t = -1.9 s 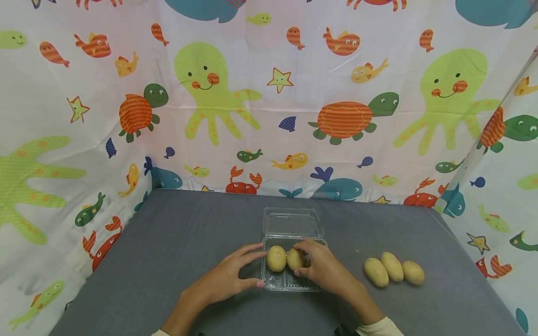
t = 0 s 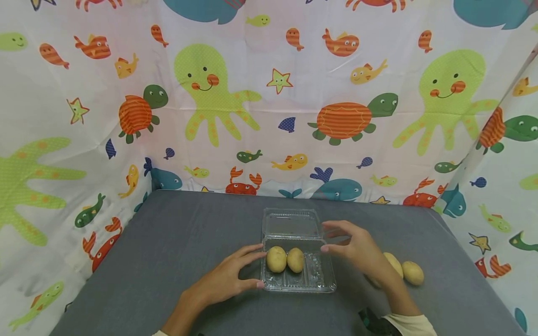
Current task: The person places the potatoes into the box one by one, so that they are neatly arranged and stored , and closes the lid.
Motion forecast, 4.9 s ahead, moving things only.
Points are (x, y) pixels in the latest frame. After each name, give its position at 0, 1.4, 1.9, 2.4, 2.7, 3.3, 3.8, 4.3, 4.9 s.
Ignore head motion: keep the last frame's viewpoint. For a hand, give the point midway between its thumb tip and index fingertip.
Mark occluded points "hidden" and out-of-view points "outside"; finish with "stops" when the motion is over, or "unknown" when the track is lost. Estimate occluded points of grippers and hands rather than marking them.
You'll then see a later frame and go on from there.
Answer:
right hand: (323, 235) (360, 224) (367, 229) (379, 238) (384, 242) (391, 251) (396, 255) (402, 259) (405, 262)

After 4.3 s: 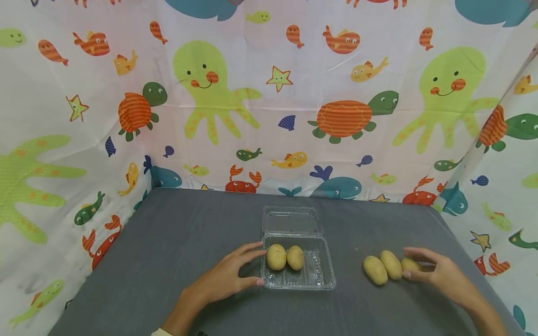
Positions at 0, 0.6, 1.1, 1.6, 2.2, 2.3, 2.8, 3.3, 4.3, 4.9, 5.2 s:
small round potato: (411, 269) (412, 269) (411, 269) (412, 268) (413, 266) (412, 264) (411, 259) (403, 253) (385, 247) (373, 244) (367, 243)
right hand: (402, 257) (404, 260) (404, 262) (405, 263) (408, 261) (408, 259) (406, 254) (398, 250) (380, 243) (369, 240) (364, 240)

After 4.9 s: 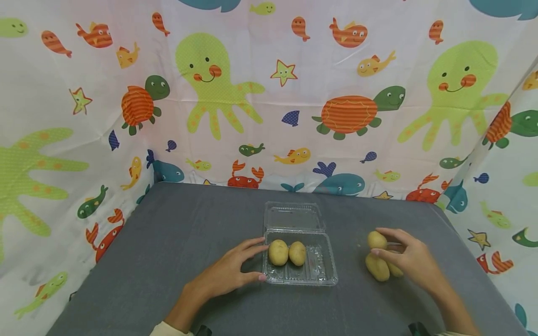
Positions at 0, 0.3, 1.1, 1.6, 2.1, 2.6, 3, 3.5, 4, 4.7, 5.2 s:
small round potato: (377, 242) (371, 240) (359, 241) (350, 240) (344, 241) (336, 243) (330, 245) (325, 246) (319, 251) (315, 255) (315, 255)
right hand: (372, 238) (367, 237) (355, 238) (347, 238) (340, 238) (332, 240) (327, 243) (322, 244) (317, 248) (313, 254) (313, 254)

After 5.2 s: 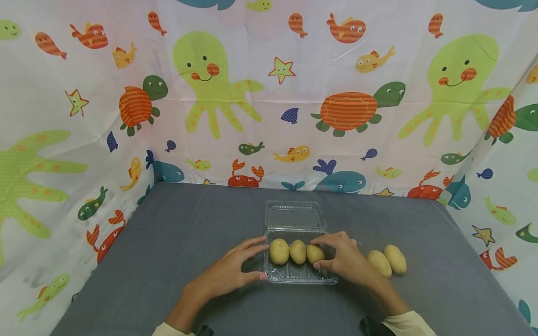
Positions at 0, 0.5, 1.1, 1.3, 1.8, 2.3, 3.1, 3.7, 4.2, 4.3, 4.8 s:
right hand: (313, 252) (314, 251) (316, 250) (317, 249) (324, 247) (334, 247) (351, 246) (363, 245) (375, 245) (377, 245) (383, 246)

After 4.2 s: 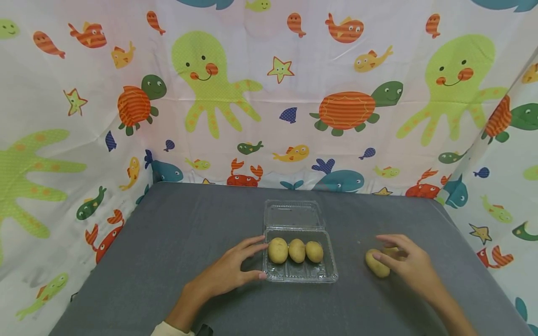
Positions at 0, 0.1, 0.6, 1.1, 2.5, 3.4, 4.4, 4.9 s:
right hand: (373, 243) (375, 243) (381, 244) (385, 247) (389, 251) (388, 249) (391, 250) (392, 247)

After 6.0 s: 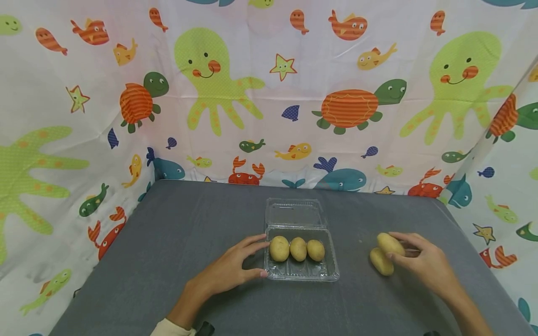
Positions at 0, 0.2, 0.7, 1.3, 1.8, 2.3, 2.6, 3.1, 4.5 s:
elongated yellow potato: (391, 245) (388, 245) (383, 245) (374, 242) (364, 242) (354, 243) (348, 243) (339, 245) (320, 251)
right hand: (386, 242) (383, 242) (378, 241) (369, 238) (361, 239) (352, 241) (346, 241) (338, 243) (319, 250)

